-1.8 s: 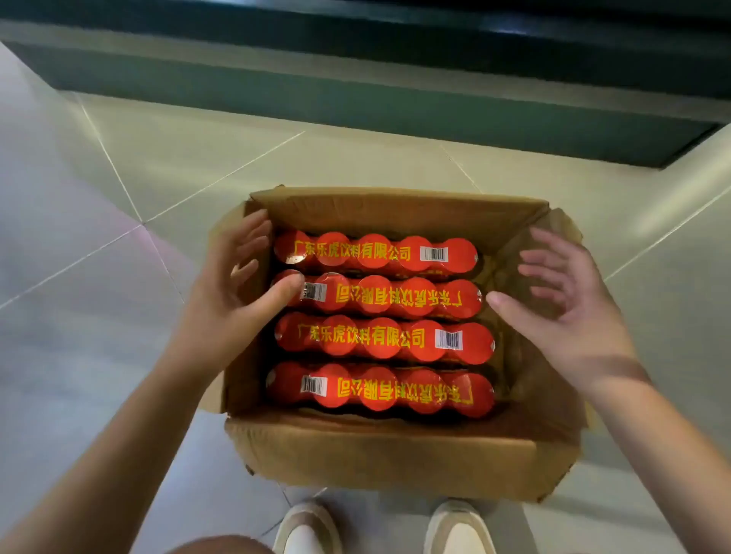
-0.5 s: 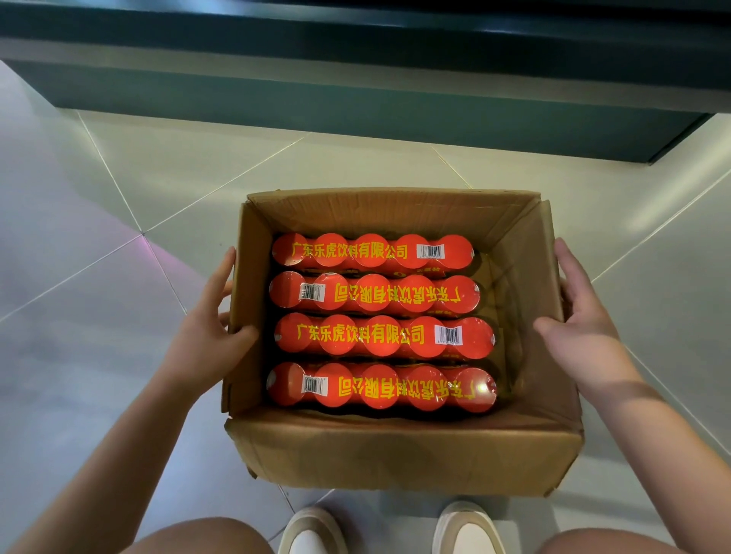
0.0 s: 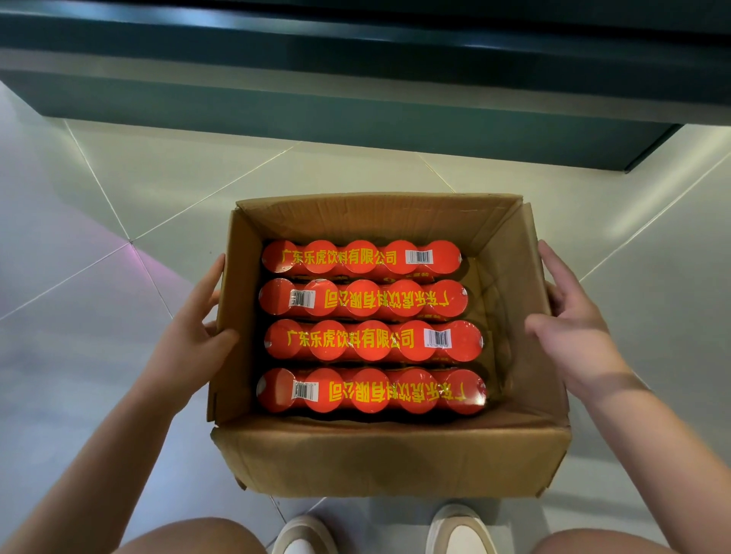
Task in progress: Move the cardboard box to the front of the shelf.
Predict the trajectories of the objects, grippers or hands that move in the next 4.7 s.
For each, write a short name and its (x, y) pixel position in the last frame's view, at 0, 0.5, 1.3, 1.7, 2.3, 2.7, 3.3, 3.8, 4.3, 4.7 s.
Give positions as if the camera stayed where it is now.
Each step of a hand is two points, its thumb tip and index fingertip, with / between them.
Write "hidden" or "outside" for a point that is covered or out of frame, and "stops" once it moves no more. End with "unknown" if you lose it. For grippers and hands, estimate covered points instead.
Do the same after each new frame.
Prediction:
left hand: (233, 331)/(229, 259) (213, 329)/(214, 245) unknown
right hand: (523, 324)/(534, 248) (537, 317)/(541, 230) unknown

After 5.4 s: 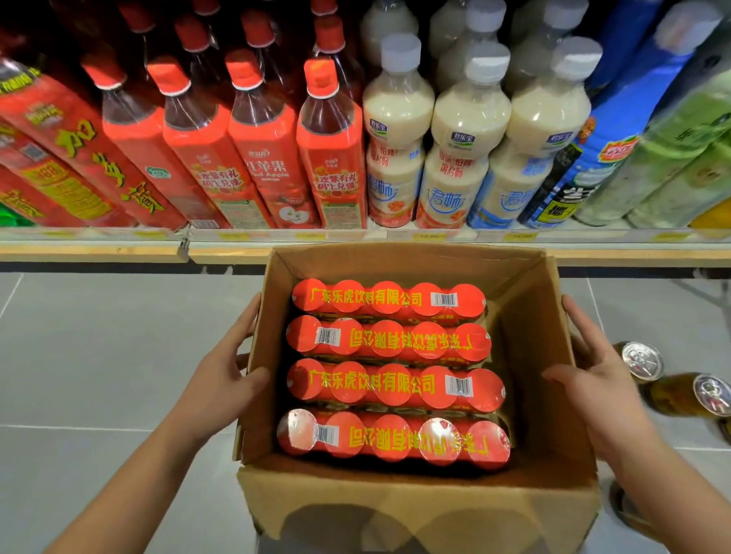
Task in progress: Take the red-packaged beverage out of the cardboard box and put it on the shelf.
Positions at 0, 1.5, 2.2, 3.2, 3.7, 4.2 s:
red shrink-wrapped can pack: (395, 385) (396, 384) (410, 372) hidden hidden hidden
left hand: (270, 362)/(266, 295) (336, 402)/(296, 352) (321, 405)/(298, 337) unknown
right hand: (547, 379)/(560, 302) (445, 408)/(485, 365) (493, 400)/(514, 355) unknown

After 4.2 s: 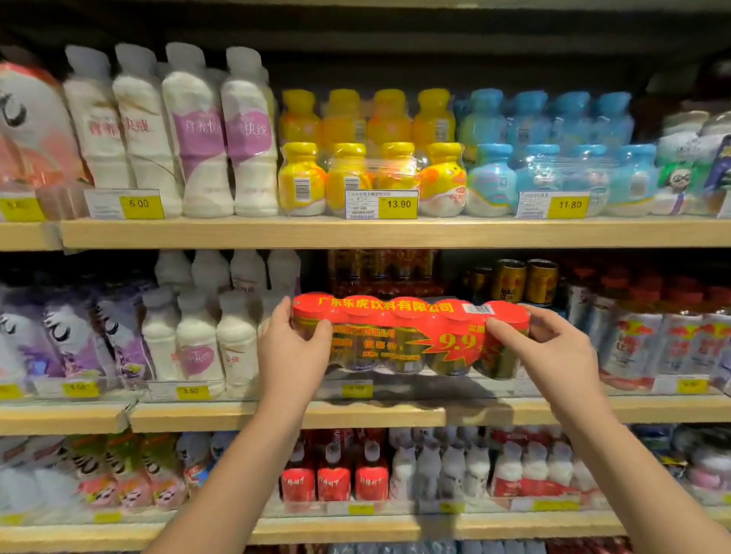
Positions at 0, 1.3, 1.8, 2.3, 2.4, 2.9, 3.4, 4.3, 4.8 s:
red shrink-wrapped can pack: (409, 334) (386, 293) (387, 290) stops
left hand: (327, 319)/(290, 296) (335, 294)/(314, 271) (367, 293)/(331, 277) (331, 453)/(311, 393) (315, 525)/(300, 459) outside outside outside outside
right hand: (491, 321)/(509, 308) (439, 286)/(460, 267) (440, 296)/(460, 269) (430, 464)/(449, 399) (420, 545)/(440, 468) outside outside outside outside

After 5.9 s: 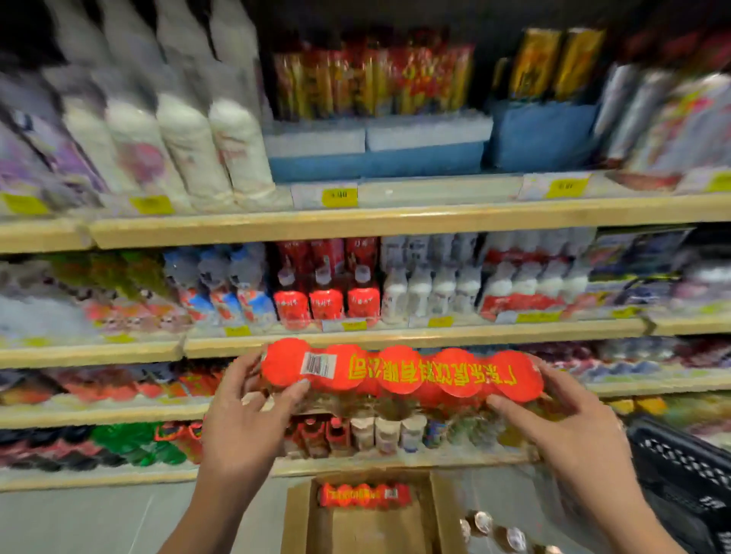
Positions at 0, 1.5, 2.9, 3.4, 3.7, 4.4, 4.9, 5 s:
red shrink-wrapped can pack: (402, 383) (387, 45) (381, 68) (386, 58) (403, 46) (323, 49) hidden hidden
left hand: (306, 386)/(277, 353) (269, 55)/(228, 35) (285, 70)/(264, 64) (300, 85)/(302, 91) (322, 57)/(298, 66) (258, 193)/(231, 146) (292, 428)/(279, 393) (302, 454)/(291, 423)
right hand: (496, 407)/(518, 365) (499, 46)/(528, 48) (449, 56)/(476, 52) (457, 68)/(484, 49) (464, 49)/(492, 20) (397, 229)/(436, 164) (380, 444)/(405, 396) (381, 466)/(403, 423)

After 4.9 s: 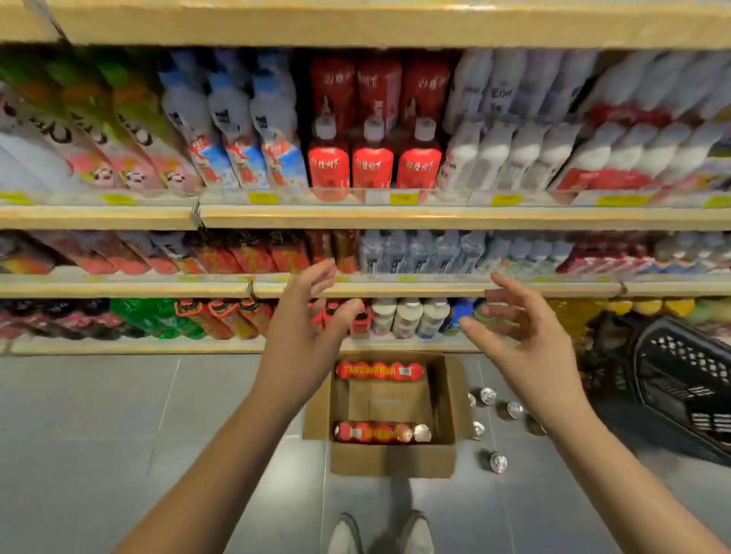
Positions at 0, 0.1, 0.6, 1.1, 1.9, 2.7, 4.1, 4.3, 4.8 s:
red shrink-wrapped can pack: (379, 371) (379, 371) (379, 371) (381, 372) (388, 378) (389, 381) (588, 198) outside hidden
left hand: (357, 300)/(337, 262) (358, 331)/(340, 301) (357, 385)/(347, 369) (359, 375)/(341, 360) (357, 384)/(343, 362) (360, 388)/(350, 369) (398, 147)/(324, 21) unknown
right hand: (465, 322)/(491, 273) (446, 347)/(468, 306) (408, 392)/(421, 373) (404, 381)/(421, 362) (422, 386)/(430, 370) (416, 390)/(428, 375) outside outside unknown

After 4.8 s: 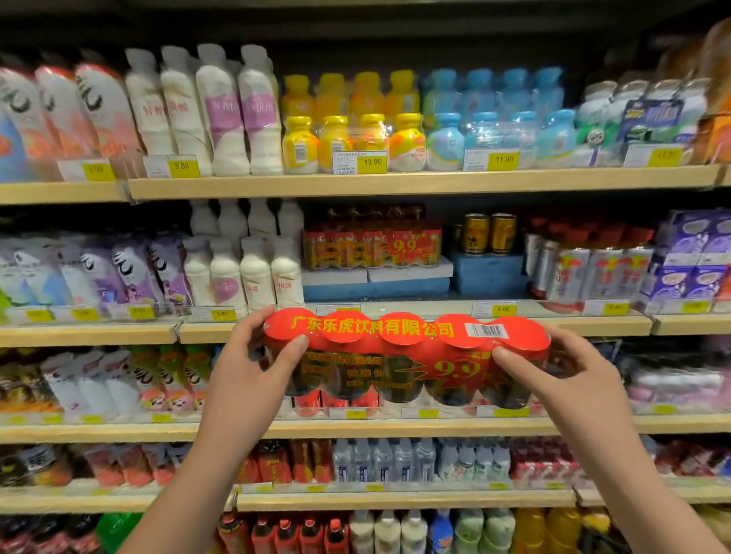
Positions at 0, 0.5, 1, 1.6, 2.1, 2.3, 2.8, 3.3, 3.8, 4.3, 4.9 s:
red shrink-wrapped can pack: (405, 354) (375, 295) (378, 271) (384, 276) (383, 286) (385, 288) (388, 288) (378, 290) (378, 290) hidden hidden
left hand: (299, 336)/(274, 302) (288, 276)/(266, 255) (313, 254)/(291, 240) (325, 258)/(304, 250) (327, 274)/(313, 265) (327, 275)/(312, 266) (337, 268)/(322, 247) (339, 271)/(321, 247) (277, 398)/(272, 363) outside outside
right hand: (503, 356)/(521, 323) (447, 290)/(464, 264) (431, 255)/(444, 241) (430, 262)/(440, 261) (427, 277)/(441, 275) (426, 281)/(440, 274) (430, 283)/(452, 266) (414, 279)/(437, 250) (362, 415)/(396, 373) outside/(393, 553) outside

